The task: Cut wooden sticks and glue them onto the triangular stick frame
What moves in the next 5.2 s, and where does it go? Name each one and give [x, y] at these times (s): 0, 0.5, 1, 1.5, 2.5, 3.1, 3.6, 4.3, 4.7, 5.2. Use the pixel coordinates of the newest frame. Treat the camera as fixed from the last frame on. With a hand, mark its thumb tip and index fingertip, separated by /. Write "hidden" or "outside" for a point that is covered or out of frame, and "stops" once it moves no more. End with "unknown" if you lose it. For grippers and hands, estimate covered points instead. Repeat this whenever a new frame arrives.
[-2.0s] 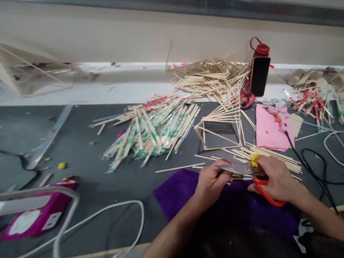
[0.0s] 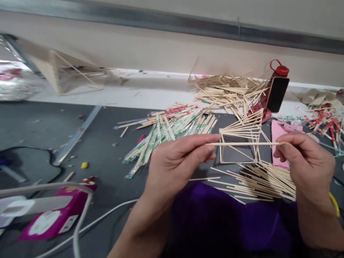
single wooden stick: [243, 144] [241, 132] [238, 133] [236, 129] [262, 106] [246, 119] [272, 158] [241, 115] [224, 138] [220, 146]
purple cloth: [234, 219] [234, 219] [234, 219] [234, 219] [234, 219] [234, 219] [227, 216] [238, 223] [234, 217] [231, 227]
left hand: [211, 146]/[215, 139] [218, 126]/[218, 126] [214, 127]/[211, 127] [216, 116]/[213, 124] [215, 134]/[215, 130] [211, 141]/[212, 138] [286, 250]/[290, 231] [197, 222]/[198, 216] [184, 233]/[191, 227] [170, 251]/[175, 251]
right hand: [283, 144]/[278, 145] [265, 138]/[261, 138] [262, 138]/[258, 138] [261, 136]/[258, 136] [272, 107]/[274, 114] [279, 115]/[275, 121] [306, 143]/[300, 152] [288, 125]/[288, 136] [273, 137]/[277, 148] [264, 139]/[266, 148]

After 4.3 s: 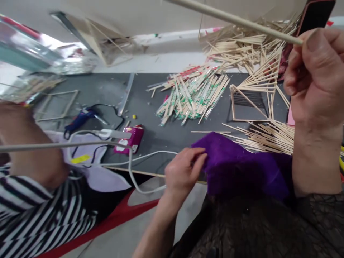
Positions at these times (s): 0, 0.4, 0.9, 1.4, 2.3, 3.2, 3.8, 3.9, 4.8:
single wooden stick: [234, 19] [212, 52] [209, 65] [202, 70] [199, 66] [262, 81] [252, 89] [251, 89] [249, 91]
left hand: [205, 157]/[206, 154] [198, 165]/[204, 164] [189, 173]/[193, 175] [205, 190]/[204, 193] [232, 151]/[230, 149] [227, 94]/[226, 85] [227, 94]/[227, 91] stops
right hand: [302, 34]/[298, 49] [276, 52]/[277, 62] [263, 58]/[265, 68] [260, 62]/[259, 71] [269, 54]/[269, 69] [287, 79]/[288, 80] [274, 89]/[275, 88] [273, 89]/[274, 89] [271, 90]/[271, 92]

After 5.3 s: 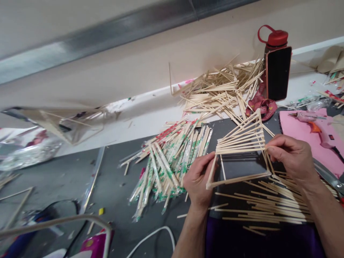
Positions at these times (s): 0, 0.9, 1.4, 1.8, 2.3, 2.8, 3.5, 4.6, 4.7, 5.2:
right hand: [267, 147]/[268, 151] [262, 155]/[263, 150] [262, 157]/[263, 155] [262, 158]/[263, 157] [261, 157]/[262, 156] stops

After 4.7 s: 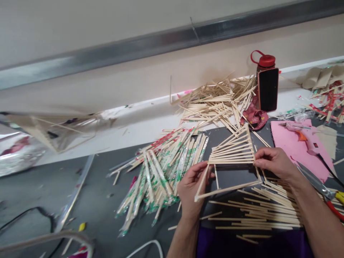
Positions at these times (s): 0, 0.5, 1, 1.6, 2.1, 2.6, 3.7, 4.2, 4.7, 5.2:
single wooden stick: [231, 162] [229, 161] [230, 163] [230, 166] [228, 169] [228, 167] [235, 162] [247, 145] [214, 182] hidden
triangular stick frame: [232, 160] [230, 160] [231, 161] [230, 167] [228, 171] [229, 168] [233, 159] [233, 156] [245, 163] [245, 163]
left hand: [210, 167]/[207, 163] [209, 166]/[205, 163] [210, 166]/[207, 164] [207, 170]/[203, 167] [203, 173]/[199, 171] [206, 171]/[202, 169] [211, 168]/[209, 163] [214, 159]/[211, 155] [181, 181]/[173, 173] unknown
right hand: [252, 164]/[253, 164] [252, 163]/[253, 163] [252, 163]/[253, 163] [252, 165]/[255, 168] [249, 168]/[253, 171] [251, 165]/[254, 169] [261, 167]/[267, 175] [276, 159]/[280, 165] [274, 196]/[277, 200] outside/[263, 253]

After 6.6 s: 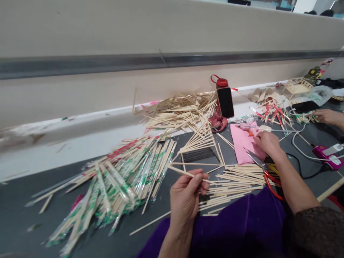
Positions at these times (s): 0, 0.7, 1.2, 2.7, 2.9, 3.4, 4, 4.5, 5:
single wooden stick: [191, 176] [194, 177] [201, 176] [162, 155] [126, 150] [124, 141] [99, 148] [101, 146] [104, 145]
pink hot glue gun: [252, 130] [254, 131] [255, 131] [236, 94] [230, 104] [222, 117] [213, 124] [213, 126] [214, 127]
pink cloth mat: [246, 144] [241, 150] [236, 157] stops
left hand: [204, 175]/[201, 172] [210, 177]/[206, 175] [217, 177]/[216, 175] [168, 152]/[190, 151] [131, 143]/[159, 138] [138, 136]/[138, 129] [118, 138]/[125, 141] [123, 139]/[129, 140] [129, 138]/[131, 139]

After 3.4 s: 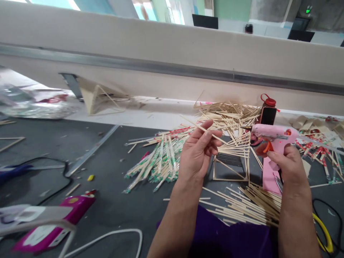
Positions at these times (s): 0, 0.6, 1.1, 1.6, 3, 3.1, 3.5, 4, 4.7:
single wooden stick: [204, 130] [192, 130] [194, 129] [195, 129] [194, 130] [201, 132] [231, 148] [241, 160] [241, 160]
pink hot glue gun: [273, 136] [263, 140] [263, 142] [261, 142] [260, 142] [268, 140] [277, 141] [287, 145] [283, 143]
left hand: [215, 130]/[212, 125] [204, 128]/[202, 130] [208, 129]/[205, 131] [210, 130]/[206, 130] [210, 130]/[205, 132] [217, 134]/[212, 137] [242, 157]/[237, 158] [251, 169]/[246, 170] [250, 168]/[246, 169]
right hand: [266, 153]/[261, 149] [256, 154]/[253, 156] [256, 156]/[257, 165] [254, 157]/[257, 167] [256, 155]/[259, 165] [260, 154]/[262, 162] [266, 153]/[261, 155] [272, 161]/[265, 163] [268, 157]/[267, 165]

